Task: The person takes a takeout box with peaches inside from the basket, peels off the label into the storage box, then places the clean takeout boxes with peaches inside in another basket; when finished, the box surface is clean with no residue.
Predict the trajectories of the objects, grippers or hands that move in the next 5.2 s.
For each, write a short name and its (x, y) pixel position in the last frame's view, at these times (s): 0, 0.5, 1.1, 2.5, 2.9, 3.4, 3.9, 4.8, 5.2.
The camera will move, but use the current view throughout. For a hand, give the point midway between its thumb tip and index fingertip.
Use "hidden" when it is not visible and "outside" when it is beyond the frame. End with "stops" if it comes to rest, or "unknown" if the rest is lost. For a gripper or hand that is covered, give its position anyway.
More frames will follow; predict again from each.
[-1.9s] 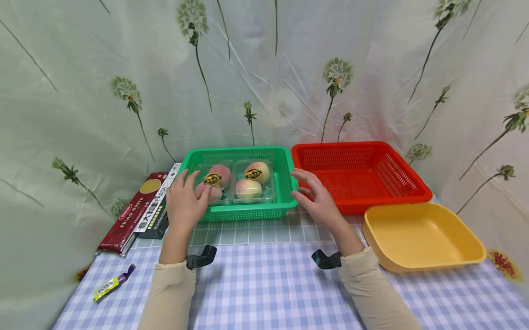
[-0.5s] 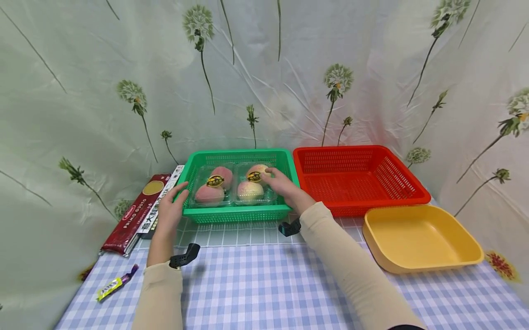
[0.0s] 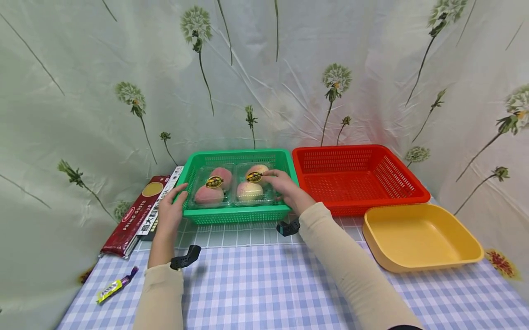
clear plastic box of yellow-pink peaches: (254, 183) (256, 182) (256, 183) (279, 194) (286, 219) (291, 243) (294, 245) (296, 244) (298, 243)
round black and gold label: (254, 177) (253, 174) (252, 175) (283, 184) (290, 208) (293, 234) (293, 238) (299, 234) (299, 234)
left hand: (180, 187) (180, 187) (180, 187) (178, 187) (177, 184) (212, 178) (263, 209) (277, 241) (279, 241)
right hand: (260, 176) (260, 174) (259, 174) (299, 179) (302, 198) (301, 219) stops

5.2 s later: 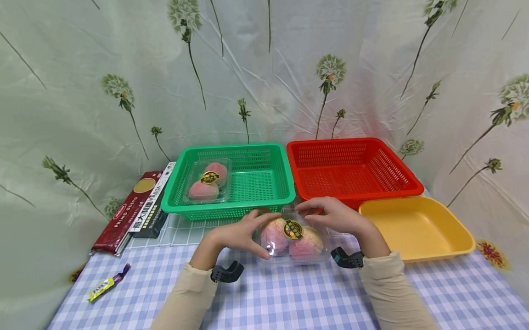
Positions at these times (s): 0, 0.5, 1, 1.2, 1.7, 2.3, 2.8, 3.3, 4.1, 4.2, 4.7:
round black and gold label: (293, 229) (293, 230) (293, 230) (293, 230) (293, 229) (295, 231) (316, 214) (352, 204) (377, 218) (376, 219) (373, 224)
right hand: (298, 217) (288, 225) (289, 226) (290, 226) (288, 225) (294, 227) (314, 208) (351, 200) (378, 217) stops

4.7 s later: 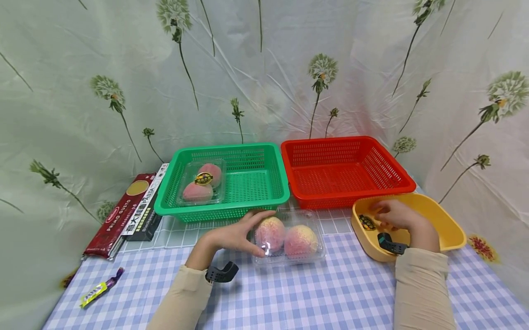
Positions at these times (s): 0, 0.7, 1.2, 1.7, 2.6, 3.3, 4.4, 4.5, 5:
clear plastic box of yellow-pink peaches: (286, 239) (287, 242) (289, 244) (289, 244) (287, 251) (308, 217) (334, 169) (333, 172) (338, 177)
left hand: (269, 235) (272, 229) (273, 225) (275, 224) (279, 227) (286, 198) (316, 162) (313, 165) (320, 177)
right hand: (372, 216) (379, 191) (387, 177) (389, 180) (386, 184) stops

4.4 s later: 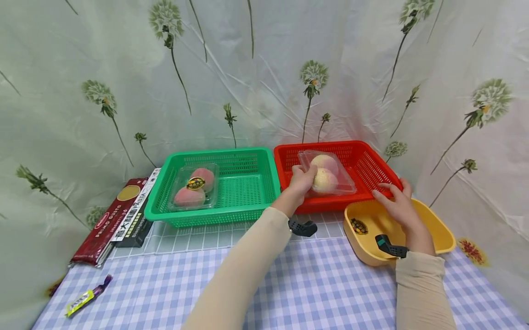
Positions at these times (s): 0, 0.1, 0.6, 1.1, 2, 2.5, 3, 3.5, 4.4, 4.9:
clear plastic box of yellow-pink peaches: (326, 173) (325, 176) (329, 181) (334, 181) (345, 180) stops
left hand: (308, 166) (305, 169) (312, 181) unknown
right hand: (376, 189) (376, 189) (376, 189) (375, 189) (378, 185) (379, 185) (376, 177) (328, 176) (234, 183) (213, 183)

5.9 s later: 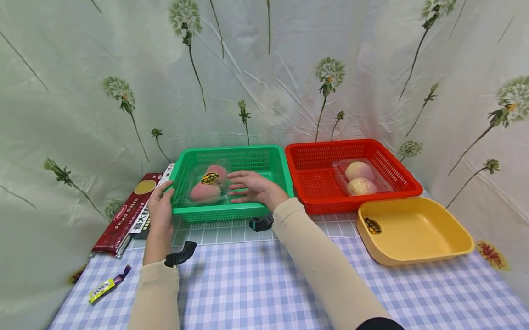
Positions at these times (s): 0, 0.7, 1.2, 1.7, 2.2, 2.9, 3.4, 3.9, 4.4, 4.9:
clear plastic box of pink peaches: (209, 183) (227, 178) (240, 176) (263, 202) (282, 242) (284, 245) (285, 246) (291, 239) stops
round black and gold label: (210, 178) (227, 171) (249, 165) (275, 190) (286, 229) (288, 236) (291, 236) (297, 227) stops
left hand: (166, 183) (166, 184) (157, 186) (185, 169) (240, 186) (262, 222) (268, 235) (274, 228) stops
right hand: (225, 179) (240, 170) (266, 162) (292, 180) (296, 208) (297, 217) (297, 224) (299, 222) (295, 226) (295, 225)

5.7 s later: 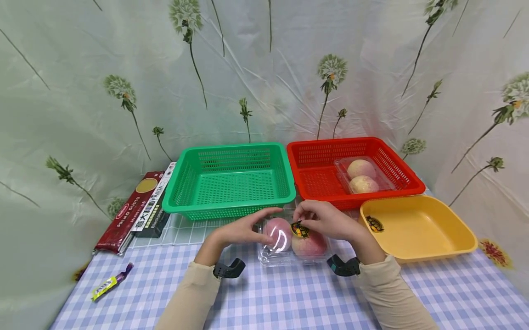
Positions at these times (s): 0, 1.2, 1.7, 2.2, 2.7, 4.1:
clear plastic box of pink peaches: (294, 237) (293, 238) (294, 237) (295, 238) (300, 242) (314, 236)
round black and gold label: (300, 229) (361, 193) (388, 207) (391, 217) stops
left hand: (276, 227) (276, 227) (274, 223) (274, 220) (279, 225) (293, 212)
right hand: (296, 225) (358, 186) (383, 199) (394, 214) (401, 211) (402, 184)

